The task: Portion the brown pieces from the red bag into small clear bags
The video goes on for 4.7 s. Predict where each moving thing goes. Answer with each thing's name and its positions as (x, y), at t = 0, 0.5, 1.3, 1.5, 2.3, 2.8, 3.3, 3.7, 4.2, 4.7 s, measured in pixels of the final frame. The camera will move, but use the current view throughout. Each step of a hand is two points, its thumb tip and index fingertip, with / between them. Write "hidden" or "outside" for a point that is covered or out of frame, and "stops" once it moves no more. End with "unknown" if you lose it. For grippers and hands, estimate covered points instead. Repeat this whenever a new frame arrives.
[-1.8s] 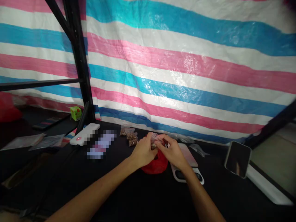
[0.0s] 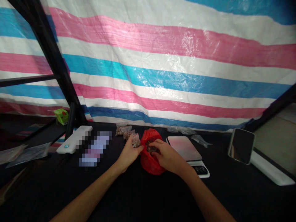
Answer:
small clear zip bag: (136, 141) (137, 142) (141, 150) (141, 150) (141, 148) (138, 144) (136, 142) (140, 145) (139, 144) (146, 143)
small clear scoop cup: (151, 149) (150, 147) (146, 148) (146, 150) (146, 148) (155, 144) (151, 146) (148, 140) (152, 140) hidden
left hand: (144, 145)/(141, 139) (143, 144)/(140, 144) (147, 151)/(148, 147) (147, 153)/(149, 148) (147, 150)/(147, 144) (143, 146)/(140, 144) (145, 145)/(141, 142) (146, 146)/(143, 141) (146, 146)/(143, 140) (150, 153)/(143, 132)
right hand: (155, 152)/(146, 147) (155, 152)/(149, 146) (150, 151)/(140, 146) (147, 153)/(141, 146) (151, 149)/(143, 146) (159, 147)/(150, 141) (154, 153)/(147, 147) (154, 143)/(148, 137) (154, 142)/(150, 134) (157, 140)/(155, 139)

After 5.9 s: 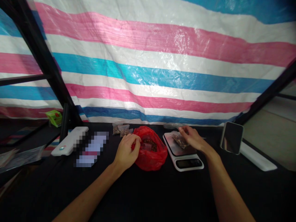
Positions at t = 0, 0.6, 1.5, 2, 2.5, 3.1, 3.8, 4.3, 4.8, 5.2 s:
small clear zip bag: (179, 140) (177, 137) (159, 140) (160, 139) (176, 136) (177, 138) (177, 137) (159, 139) (177, 134) (178, 137)
right hand: (179, 128)/(179, 132) (174, 142)/(176, 132) (161, 143)/(152, 129) (162, 142)/(154, 127) (180, 140)/(171, 124) (184, 134)/(179, 118) (179, 141)/(174, 126) (164, 141)/(153, 129) (176, 138)/(168, 131) (182, 138)/(173, 126)

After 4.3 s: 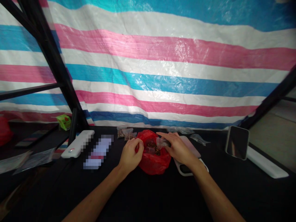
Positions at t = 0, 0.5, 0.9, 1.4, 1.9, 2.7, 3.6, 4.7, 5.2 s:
small clear zip bag: (163, 143) (180, 138) (181, 141) (181, 141) (181, 141) (170, 140) (179, 140) (180, 141) (169, 136)
left hand: (141, 143)/(143, 149) (142, 143)/(143, 149) (141, 143)/(143, 149) (140, 143)/(142, 149) (140, 144)/(141, 150) (140, 144)/(141, 150) (140, 144)/(141, 150) (142, 146)/(143, 152) (149, 150)/(149, 142)
right hand: (168, 145)/(156, 133) (179, 142)/(171, 135) (185, 142)/(176, 130) (187, 140)/(178, 131) (187, 145)/(177, 132) (172, 142)/(165, 134) (183, 144)/(174, 134) (183, 144)/(176, 129) (166, 140)/(164, 128)

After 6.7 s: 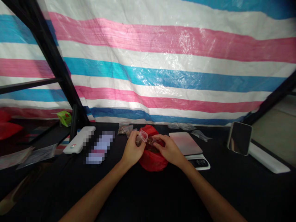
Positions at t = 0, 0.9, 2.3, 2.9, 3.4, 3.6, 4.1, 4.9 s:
small clear zip bag: (142, 138) (145, 139) (141, 137) (165, 128) (177, 136) (180, 136) (183, 140) (183, 140)
red plastic bag of brown pieces: (153, 151) (153, 151) (153, 151) (153, 151) (153, 151) (153, 151) (153, 149) (151, 143)
left hand: (143, 141)/(143, 138) (148, 141)/(148, 138) (144, 138)/(143, 135) (152, 150)/(149, 130) (150, 147)/(152, 135) (150, 148)/(153, 138) (154, 155)/(151, 135) (156, 166)/(156, 139)
right hand: (154, 143)/(151, 139) (156, 142)/(154, 135) (155, 139)/(153, 133) (177, 126)/(175, 127) (173, 136)/(174, 136) (175, 133)/(174, 130) (190, 124)/(185, 120) (198, 123)/(194, 120)

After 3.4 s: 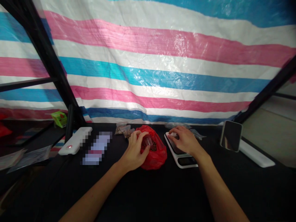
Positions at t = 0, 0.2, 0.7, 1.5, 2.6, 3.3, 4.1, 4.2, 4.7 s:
small clear zip bag: (173, 135) (176, 135) (179, 139) (179, 139) (179, 139) (179, 139) (179, 137) (179, 137) (155, 139)
red plastic bag of brown pieces: (152, 149) (152, 149) (150, 147) (148, 142) stops
left hand: (147, 147)/(149, 134) (147, 148)/(150, 137) (151, 154)/(148, 134) (153, 165)/(153, 139) (152, 169)/(165, 154) (151, 156)/(156, 156) (147, 148)/(151, 151) stops
right hand: (170, 135)/(170, 135) (171, 133)/(170, 129) (185, 123)/(181, 119) (192, 122)/(189, 119) (193, 125)/(188, 122) (184, 131)/(181, 125) (177, 141)/(174, 129) (176, 140)/(173, 130) (158, 141)/(151, 131)

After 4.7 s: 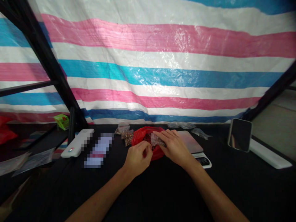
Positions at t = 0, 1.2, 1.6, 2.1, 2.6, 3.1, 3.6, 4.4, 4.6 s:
small clear zip bag: (158, 140) (183, 138) (186, 141) (186, 141) (185, 140) (162, 137) (162, 137) (184, 133) (185, 136)
right hand: (161, 142)/(154, 132) (185, 142)/(177, 130) (190, 139)/(182, 123) (191, 145)/(181, 126) (188, 143)/(181, 128) (167, 141)/(157, 129) (164, 141)/(157, 132) (185, 136)/(178, 129) (188, 138)/(180, 125)

